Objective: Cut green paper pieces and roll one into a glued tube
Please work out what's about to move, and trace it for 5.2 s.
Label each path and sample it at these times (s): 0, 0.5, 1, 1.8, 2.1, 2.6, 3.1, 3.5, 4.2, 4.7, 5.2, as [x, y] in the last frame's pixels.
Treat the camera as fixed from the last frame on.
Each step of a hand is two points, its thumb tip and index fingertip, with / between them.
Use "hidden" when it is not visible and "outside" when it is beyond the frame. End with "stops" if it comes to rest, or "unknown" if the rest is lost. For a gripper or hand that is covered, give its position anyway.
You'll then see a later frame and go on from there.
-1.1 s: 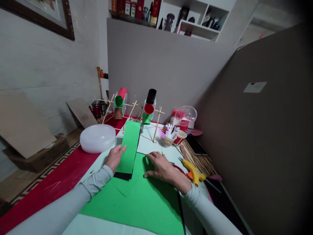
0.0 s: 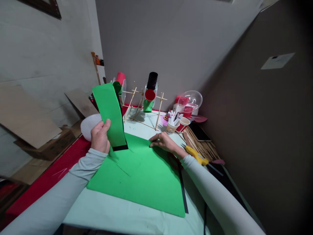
green and black paper strips: [111, 116] [98, 109] [93, 106] [139, 142] [139, 142] [130, 135] [134, 139] [139, 144] [156, 170] stops
large green paper sheet: [142, 160] [141, 142] [145, 165] [145, 165] [145, 165] [145, 165] [142, 150] [186, 92] [176, 142] [161, 157] [159, 153]
small green paper square: hidden [132, 150] [132, 150] [150, 151] [181, 140] [183, 145] [183, 145] [183, 145] [183, 145] [183, 145] hidden
left hand: [111, 119]/[112, 119] [101, 112]/[102, 114] [97, 110]/[98, 115] [139, 141]/[136, 140] [138, 141]/[135, 139] [129, 133]/[130, 134] unknown
right hand: [149, 144]/[149, 141] [157, 134]/[156, 133] [146, 142]/[146, 134] [155, 150]/[157, 149] [180, 137]/[181, 131] [150, 147]/[151, 141] [150, 133]/[150, 129] [198, 115]/[198, 115] [189, 139]/[186, 135] [174, 147]/[172, 143] [180, 145]/[176, 135]

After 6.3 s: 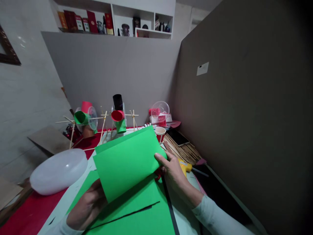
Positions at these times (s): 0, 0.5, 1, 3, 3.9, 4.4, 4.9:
large green paper sheet: [128, 163] [130, 163] [130, 164] [132, 181] [130, 199] [133, 211] [133, 176]
left hand: [108, 184]/[112, 175] [119, 181]/[120, 175] [116, 174]/[117, 168] unknown
right hand: [156, 154]/[155, 154] [156, 154]/[156, 153] [156, 156]/[157, 155] [156, 164]/[155, 163] [149, 166]/[158, 175] [153, 171]/[163, 175] unknown

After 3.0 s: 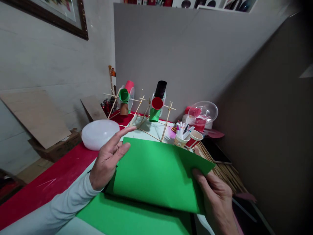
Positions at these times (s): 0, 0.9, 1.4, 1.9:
large green paper sheet: [159, 175] [160, 195] [161, 208] [161, 170]
right hand: [194, 173]/[189, 169] [188, 172]/[193, 186] [193, 181]/[202, 190] unknown

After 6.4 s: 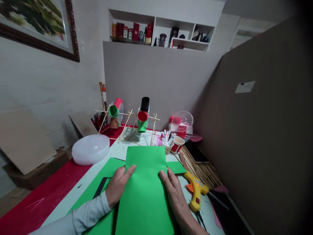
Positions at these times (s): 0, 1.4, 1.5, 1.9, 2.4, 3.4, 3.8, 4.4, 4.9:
large green paper sheet: [145, 189] [140, 213] [139, 211] [137, 205] [152, 175] [139, 156] [139, 158] [150, 176] [137, 164]
left hand: [137, 165]/[131, 176] [155, 174]/[152, 178] [154, 172]/[149, 175] [152, 157]/[145, 155] [144, 153]/[145, 159] [135, 151]/[134, 150] [135, 150]/[134, 152] [149, 168]/[144, 163] [139, 158]/[138, 154]
right hand: [162, 172]/[159, 167] [153, 181]/[156, 190] [152, 181]/[157, 191] [153, 181]/[154, 191] [172, 165]/[170, 172] [156, 176]/[160, 179] [155, 180]/[159, 186] [171, 166]/[171, 178] [193, 153]/[182, 154]

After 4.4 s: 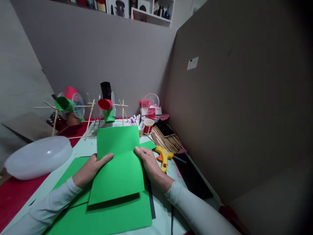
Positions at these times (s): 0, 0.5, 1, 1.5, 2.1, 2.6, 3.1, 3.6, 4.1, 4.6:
large green paper sheet: [118, 162] [106, 155] [89, 142] [99, 148] [82, 137] [84, 137] [88, 139] [89, 139] [90, 140] [94, 143]
red-handled scissors: [137, 153] [137, 153] [137, 153] [133, 152] [134, 149] [124, 163] [132, 160] stops
left hand: [116, 155]/[113, 152] [106, 149]/[106, 145] [89, 146]/[94, 140] [94, 147]/[99, 143] [76, 140]/[80, 134] [79, 140]/[82, 133] [84, 141]/[86, 136] [87, 141]/[88, 136] [87, 141]/[88, 137] [90, 143]/[90, 137]
right hand: [137, 146]/[140, 157] [154, 130]/[148, 133] [156, 134]/[156, 135] [140, 156]/[139, 154] [138, 147]/[131, 144] [133, 152]/[117, 169] [137, 147]/[121, 161] [137, 147]/[124, 161] [132, 152]/[125, 165] [134, 149]/[131, 172]

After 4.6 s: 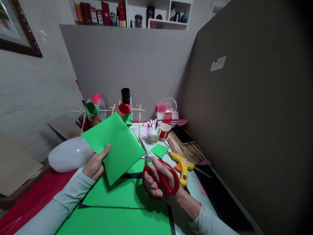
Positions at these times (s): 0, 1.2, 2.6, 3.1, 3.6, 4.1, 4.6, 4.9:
large green paper sheet: [114, 146] [119, 149] [122, 150] [119, 150] [101, 135] [132, 178] [136, 162] [132, 161]
red-handled scissors: [155, 168] [155, 172] [156, 169] [155, 171] [160, 159] [162, 155] [161, 154] [159, 156]
left hand: [110, 145]/[111, 139] [115, 148]/[115, 142] [118, 149]/[115, 142] [116, 149]/[115, 143] [105, 146]/[102, 139] [117, 160]/[123, 150] [120, 155]/[122, 153] [124, 159]/[126, 157]
right hand: [153, 156]/[150, 180] [153, 157]/[151, 173] [156, 154]/[150, 179] [153, 157]/[150, 176] [154, 154]/[153, 153] [152, 161]/[156, 149] [151, 160]/[158, 149] [150, 163]/[157, 150]

